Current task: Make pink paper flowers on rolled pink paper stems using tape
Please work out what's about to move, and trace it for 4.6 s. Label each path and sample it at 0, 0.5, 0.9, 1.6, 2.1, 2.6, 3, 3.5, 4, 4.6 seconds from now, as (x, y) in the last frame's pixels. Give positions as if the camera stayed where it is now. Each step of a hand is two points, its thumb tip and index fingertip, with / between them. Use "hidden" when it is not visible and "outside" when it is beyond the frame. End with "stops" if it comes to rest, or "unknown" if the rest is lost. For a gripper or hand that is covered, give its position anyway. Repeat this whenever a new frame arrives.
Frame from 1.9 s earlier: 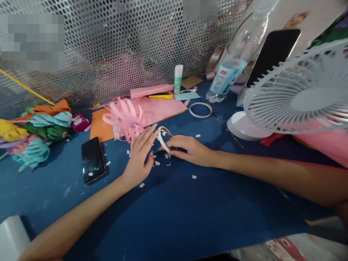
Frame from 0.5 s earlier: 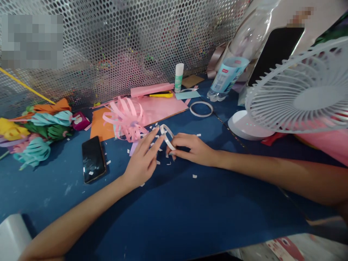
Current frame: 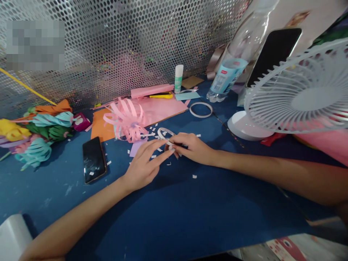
white tape roll: (167, 136) (165, 141) (166, 145) (172, 128) stops
left hand: (155, 159)/(173, 152) (163, 153)/(159, 152) (165, 159)/(161, 166) (160, 156)/(165, 154) (149, 147)/(158, 143) (102, 120)/(110, 129) (121, 127)/(122, 126) (135, 130)/(136, 124) (132, 130)/(134, 131) (138, 136)/(136, 146)
right hand: (169, 146)/(173, 153) (168, 152)/(164, 153) (170, 158)/(172, 164) (168, 142)/(165, 141) (170, 147)/(174, 148) (173, 141)/(168, 134) (174, 139)/(168, 128) (166, 138)/(161, 124) (142, 134)/(140, 120) (144, 128)/(144, 127)

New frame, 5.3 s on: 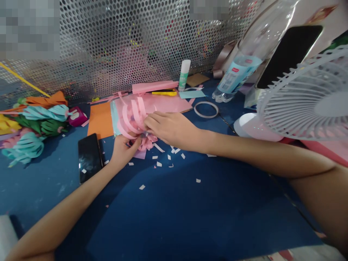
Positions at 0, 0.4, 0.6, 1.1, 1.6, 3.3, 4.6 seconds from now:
right hand: (153, 126)/(149, 129) (153, 125)/(148, 129) (152, 126)/(147, 128) (149, 128)/(146, 128) (151, 126)/(149, 129) (151, 134)/(145, 133) (149, 134)/(156, 131)

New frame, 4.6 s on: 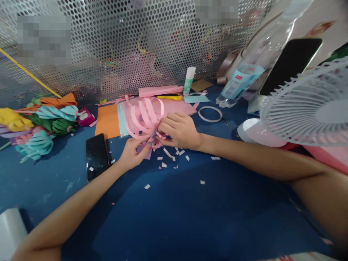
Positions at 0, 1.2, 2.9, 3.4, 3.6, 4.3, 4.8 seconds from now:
pink looped paper flower: (146, 123) (138, 120) (140, 119) stops
left hand: (151, 143)/(156, 139) (141, 136)/(144, 142) (142, 136)/(145, 143) (143, 138)/(146, 142) (143, 137)/(146, 144) stops

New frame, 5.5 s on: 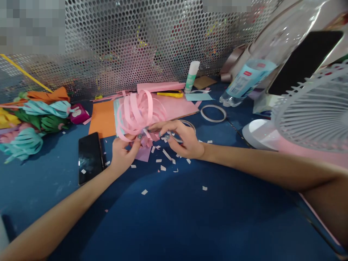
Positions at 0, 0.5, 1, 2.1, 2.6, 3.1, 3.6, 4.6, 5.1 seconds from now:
left hand: (141, 136)/(142, 144) (139, 135)/(142, 144) (139, 136)/(142, 143) (139, 134)/(142, 141) (139, 134)/(142, 143) (139, 135)/(142, 141) (142, 136)/(140, 148) (146, 136)/(145, 150) (147, 138)/(143, 152)
right hand: (167, 138)/(160, 136) (169, 137)/(161, 137) (169, 137)/(159, 138) (167, 139)/(157, 140) (167, 140)/(157, 141) (167, 140)/(158, 141) (157, 139)/(152, 139) (156, 139)/(156, 141) (158, 141)/(155, 143)

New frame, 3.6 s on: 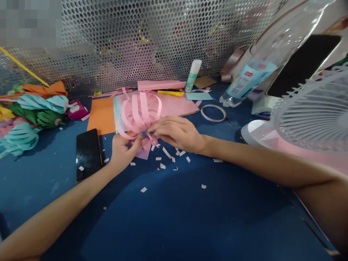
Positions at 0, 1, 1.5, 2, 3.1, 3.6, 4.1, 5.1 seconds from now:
left hand: (142, 134)/(139, 146) (147, 133)/(145, 148) (148, 135)/(143, 150) (148, 136)/(143, 149) (148, 136)/(149, 145) (148, 136)/(150, 142) (147, 138)/(143, 150) (146, 137)/(143, 150)
right hand: (157, 137)/(153, 136) (157, 136)/(156, 139) (158, 138)/(156, 140) (160, 136)/(157, 139) (153, 132)/(158, 130) (155, 131)/(157, 132) (152, 134)/(156, 133) (157, 136)/(156, 140)

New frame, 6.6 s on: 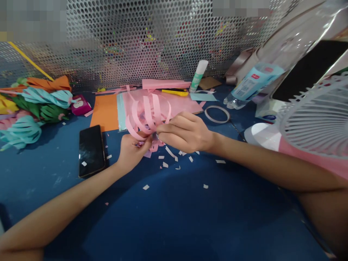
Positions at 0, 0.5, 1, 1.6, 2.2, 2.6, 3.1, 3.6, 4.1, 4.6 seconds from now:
pink looped paper flower: (148, 118) (148, 119) (145, 117) (142, 115) (144, 116) (143, 115) (142, 116) (143, 110) (140, 103) (134, 101)
left hand: (152, 136)/(149, 148) (151, 135)/(147, 150) (149, 132)/(146, 148) (147, 131)/(144, 146) (148, 132)/(146, 146) (147, 132)/(146, 146) (147, 131)/(144, 147) (142, 129)/(146, 134) (129, 120)/(138, 118) (134, 117)/(132, 130)
right hand: (160, 135)/(163, 139) (162, 135)/(163, 139) (166, 131)/(163, 136) (164, 124)/(162, 127) (162, 130)/(153, 131) (166, 127)/(153, 127) (162, 130)/(151, 128) (169, 113)/(171, 113) (177, 102)/(166, 103) (183, 137)/(189, 135)

